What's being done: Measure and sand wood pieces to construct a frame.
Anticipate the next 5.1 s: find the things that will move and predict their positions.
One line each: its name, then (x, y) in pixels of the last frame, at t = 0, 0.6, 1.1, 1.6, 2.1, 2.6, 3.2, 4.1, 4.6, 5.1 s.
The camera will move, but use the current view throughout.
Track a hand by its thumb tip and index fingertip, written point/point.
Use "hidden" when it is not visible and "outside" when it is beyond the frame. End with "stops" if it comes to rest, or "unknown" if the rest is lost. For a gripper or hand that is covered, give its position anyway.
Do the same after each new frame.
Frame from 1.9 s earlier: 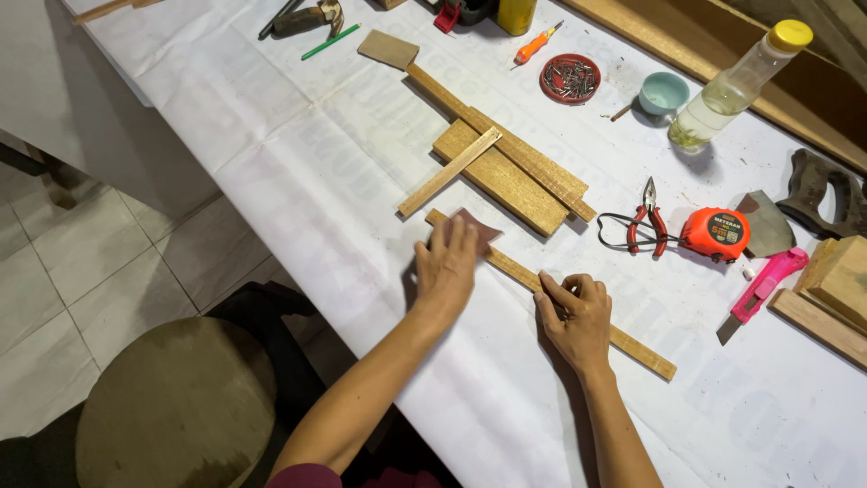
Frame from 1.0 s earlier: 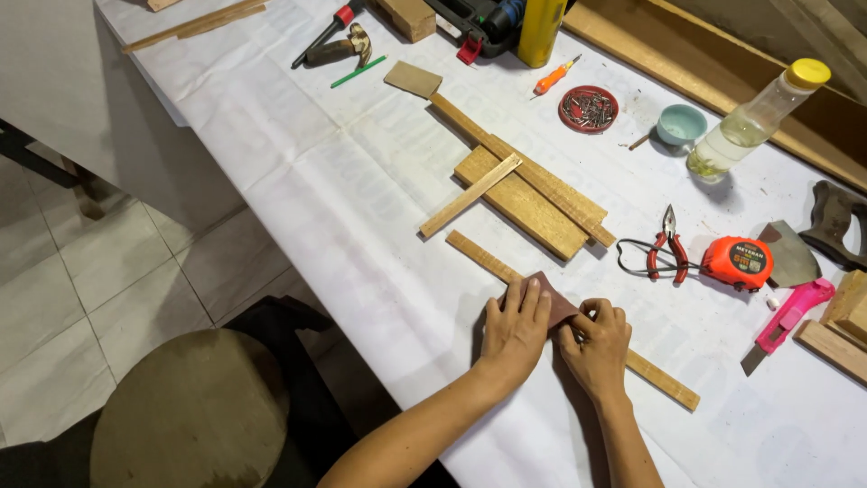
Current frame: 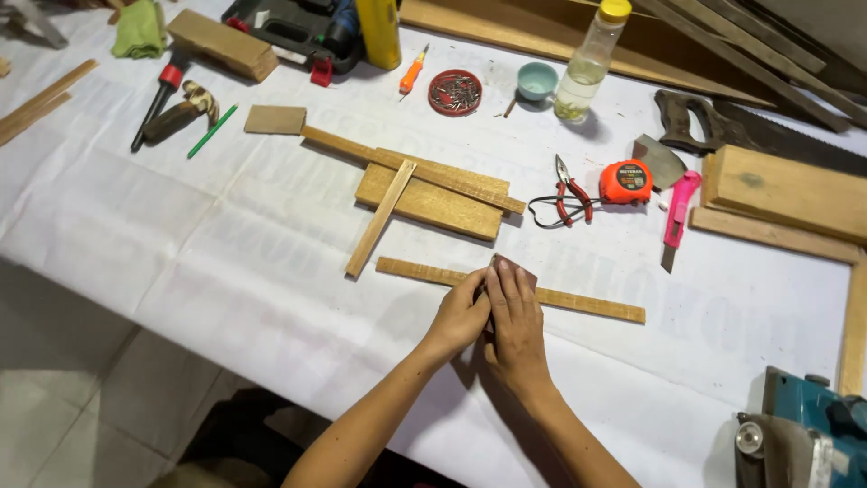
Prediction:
reddish-brown sandpaper: (511, 278) (519, 293) (494, 286) (573, 302) (580, 313) (516, 292) (502, 289) (506, 295) (578, 320) (596, 324)
thin medium-length wooden strip: (511, 290) (499, 277) (487, 272) (490, 278) (490, 276) (487, 276) (486, 276) (483, 273) (487, 280) (489, 278)
left hand: (491, 287)/(499, 271) (436, 272)/(456, 259) (449, 273)/(471, 259) (454, 266)/(474, 265) (451, 269)/(470, 264) (446, 269)/(469, 262) (446, 271)/(469, 263) (457, 263)/(472, 263) stops
right hand: (496, 328)/(492, 272) (501, 313)/(504, 269) (473, 308)/(483, 260) (550, 313)/(561, 273) (560, 328)/(567, 286) (497, 316)/(504, 267) (494, 316)/(498, 263) (485, 317)/(496, 268) (557, 330)/(568, 286) (576, 339)/(586, 293)

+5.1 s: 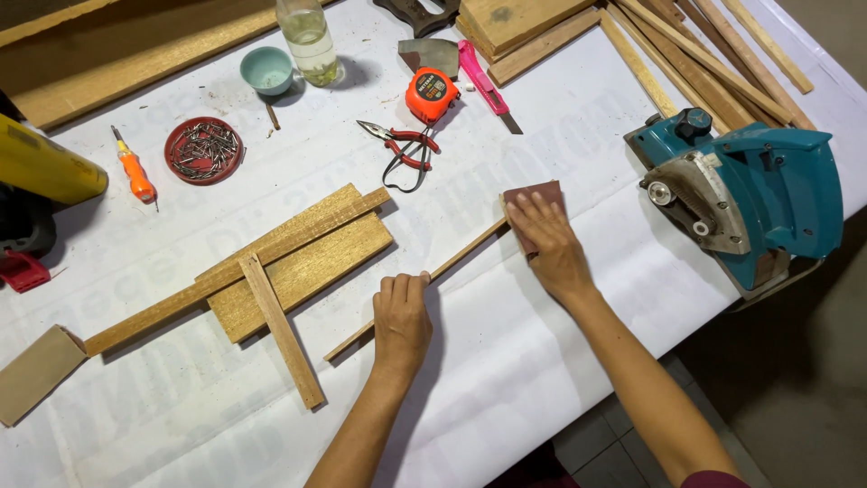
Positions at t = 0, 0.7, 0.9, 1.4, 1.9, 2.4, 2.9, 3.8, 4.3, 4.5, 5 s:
reddish-brown sandpaper: (535, 216) (512, 230) (547, 203) (485, 271) (543, 247) (543, 246) (483, 279) (528, 256) (529, 242) (482, 264) (526, 248)
right hand: (532, 238)/(510, 204) (505, 254)/(484, 224) (541, 225)/(519, 192) (482, 301)/(456, 265) (534, 269)/(512, 232) (548, 276)/(515, 238) (478, 308)/(450, 268) (522, 283)/(498, 246) (517, 269)/(499, 234) (486, 294)/(453, 263) (501, 314)/(488, 236)

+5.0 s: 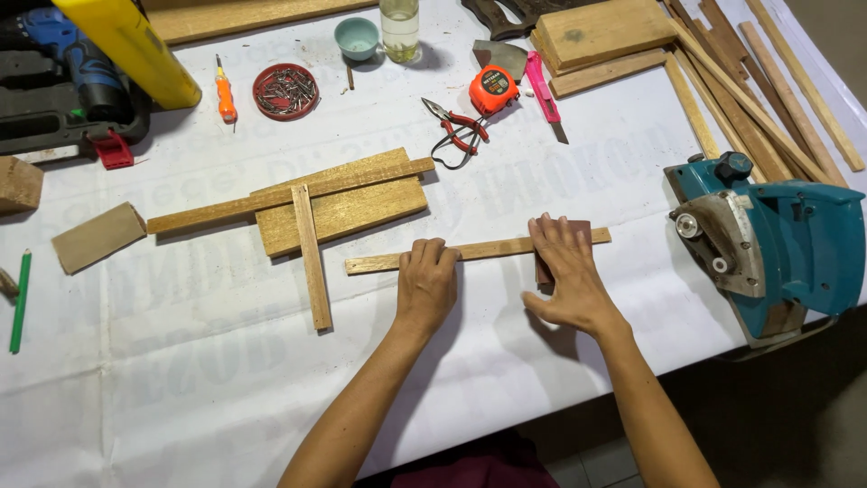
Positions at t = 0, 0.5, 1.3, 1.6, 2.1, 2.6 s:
left hand: (442, 262)/(452, 254) (465, 227)/(452, 195) (457, 214)/(439, 176) stops
right hand: (529, 293)/(536, 217) (490, 220)/(490, 174) (477, 194)/(477, 153) stops

